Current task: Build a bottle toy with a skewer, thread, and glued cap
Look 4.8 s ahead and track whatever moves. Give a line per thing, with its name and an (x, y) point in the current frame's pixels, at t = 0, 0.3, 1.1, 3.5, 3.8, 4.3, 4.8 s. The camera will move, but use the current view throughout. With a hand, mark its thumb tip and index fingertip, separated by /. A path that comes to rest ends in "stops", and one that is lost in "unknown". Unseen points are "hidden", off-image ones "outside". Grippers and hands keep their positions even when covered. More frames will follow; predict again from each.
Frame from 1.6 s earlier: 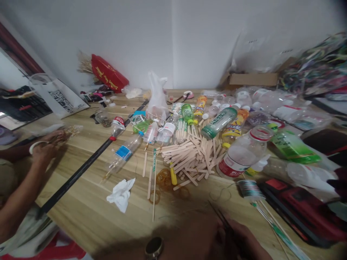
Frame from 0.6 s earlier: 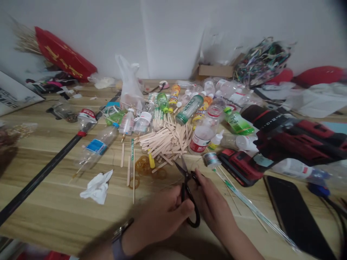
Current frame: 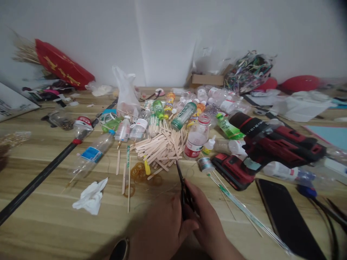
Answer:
black scissors: (185, 191) (185, 192) (193, 207) (206, 218) (194, 213) (193, 219) (200, 217)
left hand: (196, 220)/(184, 196) (185, 211)/(186, 191) (188, 240)/(199, 208) unknown
right hand: (186, 202)/(181, 180) (189, 204)/(184, 183) (194, 228)/(195, 194) (215, 211)/(199, 221) (203, 215)/(198, 239) (198, 224)/(189, 237) (204, 245)/(191, 206)

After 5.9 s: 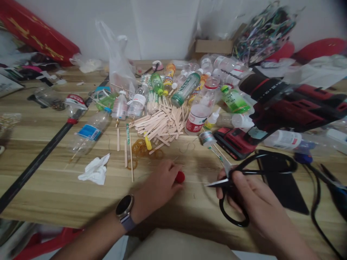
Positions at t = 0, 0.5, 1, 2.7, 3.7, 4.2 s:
black scissors: (236, 181) (204, 179) (184, 174) (174, 182) (182, 181) (186, 180)
wooden skewer: (131, 154) (131, 154) (131, 154) (131, 154) (145, 154) (146, 152)
left hand: (180, 185)/(181, 177) (183, 185)/(182, 179) (182, 182)/(180, 176) (181, 180)/(182, 182) (146, 155)/(152, 153) (147, 152)/(153, 151)
right hand: (228, 170)/(220, 186) (203, 178)/(205, 182) (203, 175)/(196, 180) (196, 178)/(192, 189) unknown

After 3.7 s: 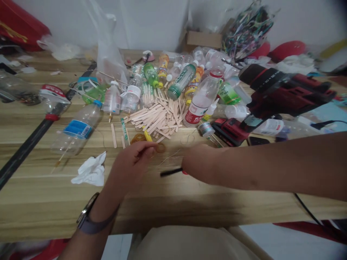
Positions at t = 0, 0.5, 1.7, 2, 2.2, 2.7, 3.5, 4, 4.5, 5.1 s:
black scissors: (188, 171) (190, 171) (192, 166) (196, 170) (200, 174) (207, 189) (206, 174) (207, 174) (199, 159) (200, 161)
red bottle cap: (185, 172) (185, 172) (185, 172) (179, 167) (175, 162) (188, 165) (191, 161) (192, 159) (191, 150) (190, 150)
wooden skewer: (147, 149) (148, 146) (149, 149) (142, 156) (132, 151) stops
left hand: (152, 148)/(157, 146) (152, 146)/(156, 144) (151, 145)/(154, 142) (146, 143)/(149, 141) (155, 146)/(162, 149) (175, 159)/(183, 166) (178, 155)/(186, 162) (181, 154)/(185, 158) (178, 145)/(182, 158) (178, 147)/(182, 157)

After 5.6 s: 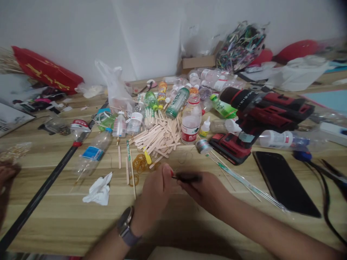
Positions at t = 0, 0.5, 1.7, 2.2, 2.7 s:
black scissors: (188, 178) (186, 188) (202, 183) (197, 197) (187, 193)
red bottle cap: (172, 173) (170, 175) (166, 177) (173, 180) (161, 178)
left hand: (166, 167)/(171, 179) (165, 166)/(170, 181) (162, 160)/(172, 176) (168, 168)/(179, 180) (157, 164)/(165, 174)
right hand: (180, 182)/(178, 191) (183, 184)/(177, 187) (185, 183)/(188, 198) (188, 190)/(185, 196) (181, 195)/(183, 194)

